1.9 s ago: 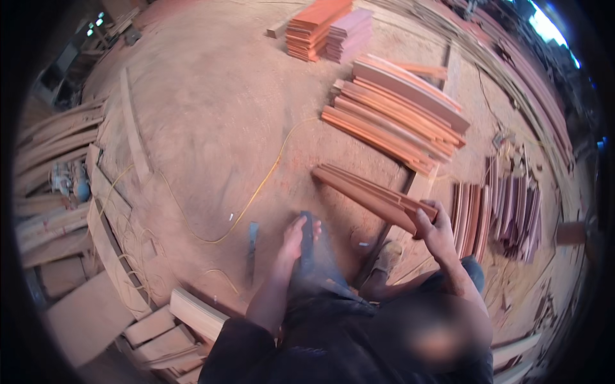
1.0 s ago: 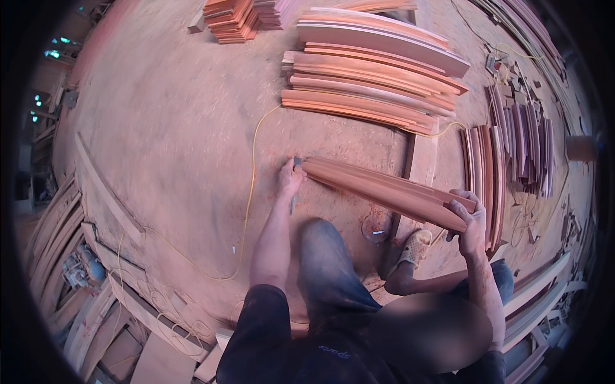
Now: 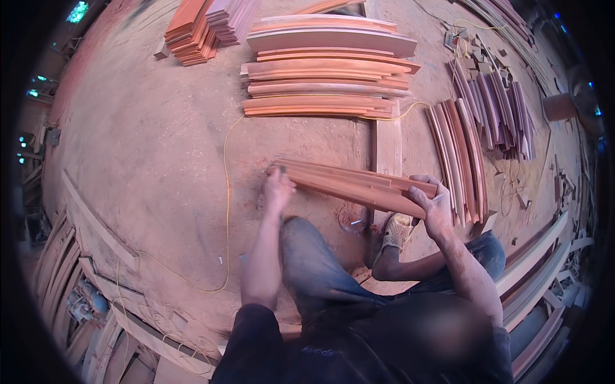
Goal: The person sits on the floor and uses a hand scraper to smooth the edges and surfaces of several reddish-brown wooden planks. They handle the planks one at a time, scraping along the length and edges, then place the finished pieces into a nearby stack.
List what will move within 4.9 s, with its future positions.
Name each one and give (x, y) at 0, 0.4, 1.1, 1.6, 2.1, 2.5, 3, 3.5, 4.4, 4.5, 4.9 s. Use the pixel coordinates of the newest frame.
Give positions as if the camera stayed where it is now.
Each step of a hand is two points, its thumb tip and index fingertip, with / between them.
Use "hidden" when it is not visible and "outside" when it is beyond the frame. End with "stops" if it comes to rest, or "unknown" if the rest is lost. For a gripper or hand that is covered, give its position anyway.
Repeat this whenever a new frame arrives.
reddish-brown molded wooden plank: (352, 186) (345, 187) (347, 190) (346, 194) (348, 195) (349, 198) (345, 200) (349, 200) (345, 201) (345, 202) (343, 207)
flat metal hand scraper: (282, 177) (377, 203) (266, 178) (306, 195) (267, 201) (272, 199) (286, 199) (278, 191) (263, 191) (266, 189) (424, 271)
left hand: (284, 173)/(286, 170) (383, 215)/(386, 208) (267, 178)/(269, 177) (311, 198)/(311, 198) (272, 186)/(273, 184) (278, 185)/(278, 179) (292, 196)/(294, 193) (282, 190)/(285, 184) (267, 187)/(269, 182) (270, 187)/(270, 181) (423, 282)/(432, 264)
right hand: (411, 188)/(411, 181) (407, 191)/(407, 183) (414, 194)/(414, 187) (403, 201)/(404, 191) (407, 201)/(408, 191) (407, 207)/(407, 196) (401, 205)/(402, 193) (404, 209)/(404, 199) (404, 212)/(405, 202) (403, 212)/(405, 200) (397, 215)/(398, 203)

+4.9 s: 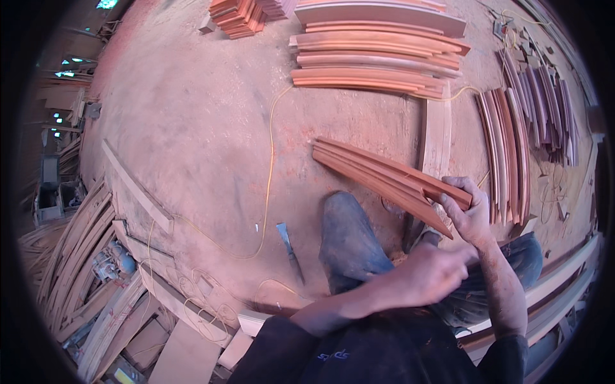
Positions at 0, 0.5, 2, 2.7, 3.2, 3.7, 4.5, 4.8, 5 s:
flat metal hand scraper: (463, 259) (309, 158) (328, 169) (320, 164) (314, 161) (446, 242) hidden hidden hidden
left hand: (460, 271)/(473, 252) (311, 159)/(312, 160) (326, 166)/(326, 164) (377, 199)/(374, 191) (318, 157)/(319, 152) (446, 254)/(455, 233) (383, 202)/(381, 189) (359, 191)/(359, 176) (445, 264)/(455, 241)
right hand: (442, 195)/(444, 183) (456, 193)/(447, 186) (458, 200)/(447, 191) (443, 200)/(433, 190) (457, 191)/(443, 182) (458, 191)/(445, 181) (454, 193)/(441, 184) (450, 199)/(437, 188) (453, 192)/(440, 184)

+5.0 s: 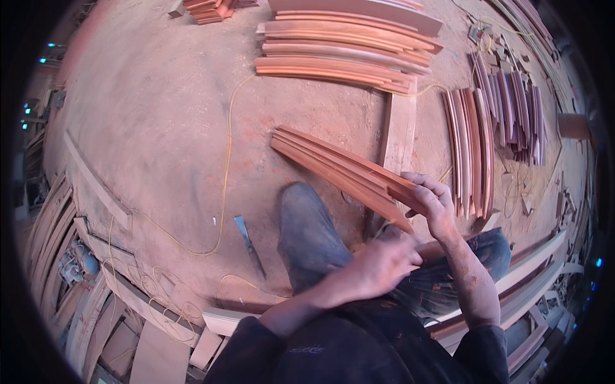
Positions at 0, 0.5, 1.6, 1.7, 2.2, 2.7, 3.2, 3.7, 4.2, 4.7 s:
reddish-brown molded wooden plank: (346, 171) (358, 161) (354, 165) (354, 165) (352, 163) (342, 169) (346, 180) (354, 165) (350, 171) (346, 169)
flat metal hand scraper: hidden hidden (276, 143) (276, 143) (278, 146) (283, 152) (291, 160) (277, 220) (289, 201) (387, 205)
left hand: (411, 257)/(420, 234) (291, 146)/(290, 137) (283, 148)/(280, 139) (279, 146)/(276, 137) (286, 148)/(286, 140) (370, 212)/(371, 191) (296, 162)/(295, 155) (277, 192)/(281, 191) (294, 207)/(301, 201) (376, 228)/(385, 195)
right hand: (417, 185)/(404, 178) (431, 173)/(421, 165) (438, 180)/(430, 169) (438, 179)/(429, 169) (436, 179)/(427, 169) (415, 180)/(402, 173) (399, 179)/(383, 174) (395, 130)/(365, 141) (413, 152)/(385, 166) (422, 153)/(386, 171)

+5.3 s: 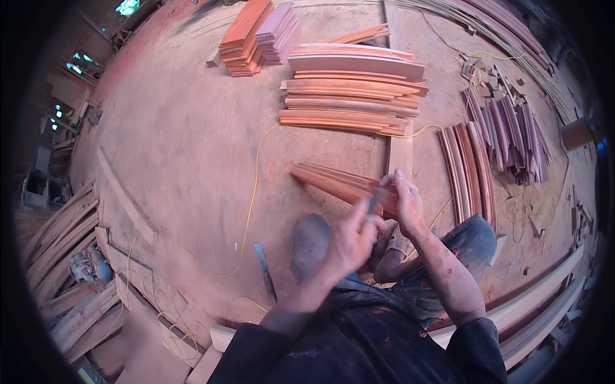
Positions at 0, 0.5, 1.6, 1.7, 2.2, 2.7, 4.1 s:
reddish-brown molded wooden plank: (344, 186) (353, 187) stops
flat metal hand scraper: (372, 207) (306, 176) (301, 182) (305, 173) (297, 180) (307, 180) hidden
left hand: (368, 221)/(371, 200) (308, 181)/(307, 169) (308, 175)/(311, 170) (310, 176)/(311, 170) (305, 178)/(307, 172) (316, 184)/(318, 175) (369, 210)/(369, 200)
right hand: (398, 170)/(381, 185) (410, 173)/(394, 185) (422, 172)/(406, 183) (422, 173)/(406, 183) (421, 176)/(407, 186) (424, 178)/(409, 187) (428, 179)/(415, 187)

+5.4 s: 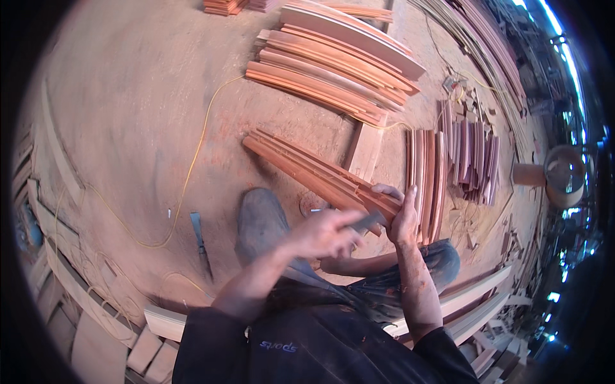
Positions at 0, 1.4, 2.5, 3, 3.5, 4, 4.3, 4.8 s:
reddish-brown molded wooden plank: (322, 177) (333, 174) (304, 196) (303, 101) (337, 178) (325, 189) (323, 195) (326, 197)
flat metal hand scraper: (363, 224) (264, 158) hidden (267, 125) (273, 171) (226, 219) (233, 162) (248, 158)
left hand: (352, 233)/(365, 215) (267, 157)/(269, 151) (279, 156)/(285, 161) (299, 147)/(290, 107) (297, 181)/(306, 154) (225, 200)/(229, 195) (234, 163)/(237, 161) (249, 160)/(248, 154)
right hand: (416, 186)/(374, 191) (393, 189)/(383, 188) (341, 232)/(345, 203) (414, 194)/(398, 167) (416, 184)/(398, 173) (402, 194)/(384, 190) (404, 205)/(385, 202) (407, 213)/(386, 212)

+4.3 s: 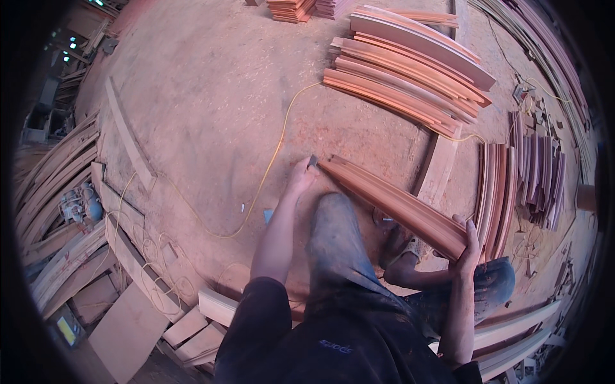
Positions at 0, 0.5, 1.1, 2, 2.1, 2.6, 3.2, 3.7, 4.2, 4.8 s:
reddish-brown molded wooden plank: (396, 204) (398, 207) (398, 211) (402, 214) (398, 212) (400, 213) (396, 213) (395, 213) (394, 215) (392, 216)
flat metal hand scraper: (311, 165) (326, 163) (326, 183) (329, 171) (312, 174) (308, 174) (304, 174) (333, 178) (310, 173) (310, 171)
left hand: (312, 166)/(315, 164) (327, 164)/(326, 159) (336, 172)/(334, 164) (340, 173)/(336, 158) (318, 165)/(317, 153) (378, 217)/(379, 206) (310, 168)/(313, 161) (338, 185)/(340, 177) (316, 170)/(319, 165) (409, 265)/(416, 247)
right hand: (471, 222)/(454, 218) (473, 231)/(454, 228) (477, 232)/(450, 228) (475, 231)/(445, 227) (475, 232)/(445, 228) (476, 232)/(446, 228) (474, 234)/(447, 229) (474, 235)/(447, 230) stops

